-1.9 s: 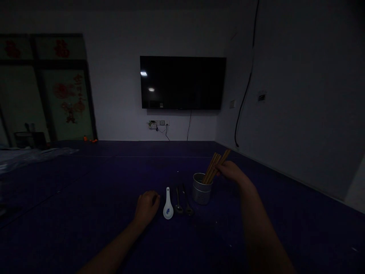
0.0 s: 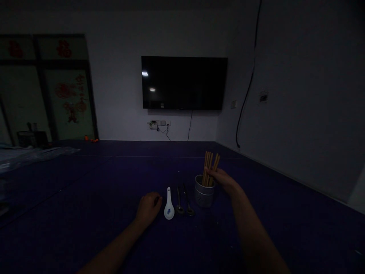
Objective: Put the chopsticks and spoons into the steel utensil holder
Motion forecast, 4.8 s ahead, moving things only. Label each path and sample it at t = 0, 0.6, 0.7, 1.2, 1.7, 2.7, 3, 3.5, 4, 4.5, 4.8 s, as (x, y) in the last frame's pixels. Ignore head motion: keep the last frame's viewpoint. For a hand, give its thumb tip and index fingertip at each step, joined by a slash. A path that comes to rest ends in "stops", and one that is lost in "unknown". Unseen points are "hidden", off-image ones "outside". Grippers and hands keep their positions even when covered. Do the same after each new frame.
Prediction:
bunch of wooden chopsticks: (210, 169) (210, 169) (212, 169) (212, 170) (211, 170) (210, 168) (209, 168) (205, 168) (202, 168) (196, 168) (190, 169)
steel utensil holder: (204, 191) (204, 191) (204, 191) (204, 191) (204, 191) (203, 191) (202, 190) (198, 190) (195, 189) (188, 191) (183, 191)
metal spoon: (189, 204) (189, 204) (189, 204) (189, 204) (189, 204) (189, 204) (189, 204) (189, 204) (189, 204) (180, 207) (175, 203)
left hand: (161, 199)/(161, 203) (161, 199)/(162, 203) (161, 199)/(162, 203) (161, 200)/(161, 204) (161, 200)/(162, 204) (163, 200)/(163, 204) (164, 200)/(164, 205) (164, 201)/(164, 205) (177, 216)/(174, 194) (177, 219)/(178, 202) (176, 220)/(176, 202)
right hand: (204, 169)/(204, 171) (202, 167)/(203, 165) (203, 166)/(205, 167) (207, 163)/(204, 165) (205, 165)/(204, 163) (200, 175)/(200, 170) (200, 174)/(200, 169) (196, 174)/(197, 169) (193, 174)/(193, 169) (186, 173)/(187, 170) (182, 174)/(183, 171)

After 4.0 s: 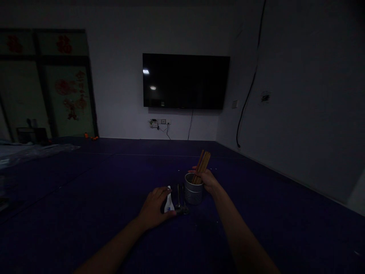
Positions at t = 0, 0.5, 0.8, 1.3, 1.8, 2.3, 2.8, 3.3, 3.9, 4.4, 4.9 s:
bunch of wooden chopsticks: (201, 167) (195, 167) (189, 168) (182, 169) (188, 169) (188, 168) stops
steel utensil holder: (194, 188) (187, 189) (182, 190) (172, 190) (178, 189) (178, 189) (174, 188) stops
white ceramic spoon: (169, 202) (170, 203) (168, 204) (158, 202) (157, 199) (155, 199) (155, 200) (156, 199) (157, 194) (157, 194) (153, 197)
metal spoon: (184, 203) (178, 205) (174, 202) (167, 197) (160, 192) (157, 191) stops
left hand: (175, 214)/(173, 192) (175, 217)/(177, 201) (175, 218)/(175, 200) (162, 213)/(163, 207) (167, 210)/(163, 204) (163, 200)/(161, 198) (153, 190)/(151, 197) (155, 195)/(151, 200) (156, 197)/(152, 203) (158, 197)/(151, 206) (152, 194)/(151, 201)
right hand: (192, 173)/(193, 168) (186, 172)/(187, 169) (181, 173)/(182, 169) (174, 172)/(176, 170) (180, 171)/(181, 169) (180, 169)/(182, 168) (162, 210)/(156, 206) (159, 217)/(152, 211) (160, 217)/(151, 207) stops

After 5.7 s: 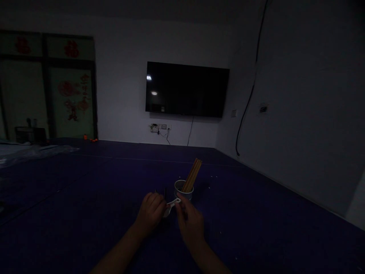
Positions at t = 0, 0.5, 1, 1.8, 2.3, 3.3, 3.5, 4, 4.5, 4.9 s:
white ceramic spoon: (172, 205) (193, 188) (192, 190) (189, 191) stops
metal spoon: hidden hidden (159, 206) (159, 206) (159, 206) (158, 201) stops
left hand: (165, 205)/(165, 205) (158, 197)/(158, 185) (156, 196)/(158, 188) (157, 197)/(159, 191) (158, 196)/(161, 193) (160, 202)/(154, 209) (161, 205)/(154, 212) stops
right hand: (176, 206)/(175, 197) (200, 197)/(194, 191) (199, 191)/(197, 188) (194, 191)/(190, 192) (191, 192)/(186, 194) (164, 223)/(159, 224) (166, 224)/(159, 218) (165, 225)/(160, 224) (167, 224)/(161, 225) (167, 223)/(162, 224)

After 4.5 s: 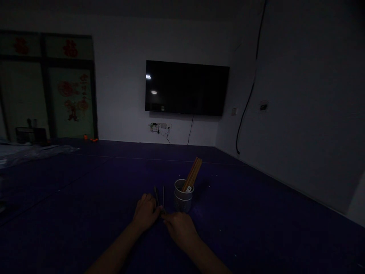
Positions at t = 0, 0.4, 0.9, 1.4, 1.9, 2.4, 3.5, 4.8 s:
metal spoon: (157, 199) (157, 197) (157, 196) (158, 193) (162, 193) (176, 198) (195, 187) (195, 187)
left hand: (161, 206)/(155, 211) (161, 206)/(155, 210) (160, 205)/(157, 212) (159, 199)/(158, 206) (159, 197)/(160, 199) (165, 207)/(170, 206) (162, 200)/(163, 201) (167, 213)/(159, 215)
right hand: (167, 222)/(161, 223) (167, 221)/(162, 222) (167, 222)/(165, 226) (166, 219)/(165, 227) (165, 219)/(162, 214) (176, 201)/(172, 201) (199, 183)/(197, 184) (173, 209)/(168, 211)

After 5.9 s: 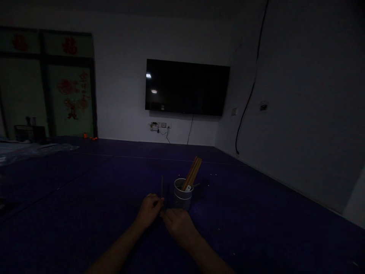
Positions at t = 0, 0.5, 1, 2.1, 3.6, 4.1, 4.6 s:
bunch of wooden chopsticks: (192, 174) (192, 174) (192, 174) (192, 174) (216, 171) hidden hidden
steel utensil holder: (183, 195) (183, 195) (183, 195) (183, 195) (203, 187) hidden hidden
white ceramic spoon: (188, 189) (188, 189) (188, 189) hidden (203, 184) hidden hidden
metal spoon: (162, 193) (161, 186) (180, 205) (189, 190) hidden hidden hidden
left hand: (164, 198)/(161, 210) (162, 199)/(163, 201) (166, 206)/(171, 200) (160, 199)/(164, 185) (162, 200)/(165, 189) (164, 203)/(168, 200) (165, 204)/(168, 203)
right hand: (164, 216)/(161, 217) (164, 216)/(166, 199) (175, 206)/(168, 205) (187, 191)/(185, 190) (196, 191)/(208, 183) unknown

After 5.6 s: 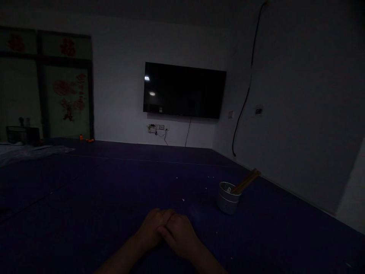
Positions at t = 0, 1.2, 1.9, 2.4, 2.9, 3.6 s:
bunch of wooden chopsticks: (246, 182) (246, 182) (246, 182) (246, 182) (246, 182) (201, 171)
steel utensil holder: (229, 198) (229, 198) (229, 198) (229, 198) (230, 195) (192, 191)
white ceramic spoon: (229, 190) (229, 190) (229, 190) (229, 190) (228, 190) (193, 189)
left hand: (171, 227)/(176, 219) (171, 228)/(175, 222) (169, 222)/(174, 212) (160, 203)/(162, 194) (160, 203)/(162, 194) (168, 209)/(166, 195)
right hand: (158, 231)/(159, 229) (158, 230)/(161, 231) (163, 222)/(162, 222) (221, 186)/(256, 190) (219, 192)/(247, 197) (186, 196)/(197, 186)

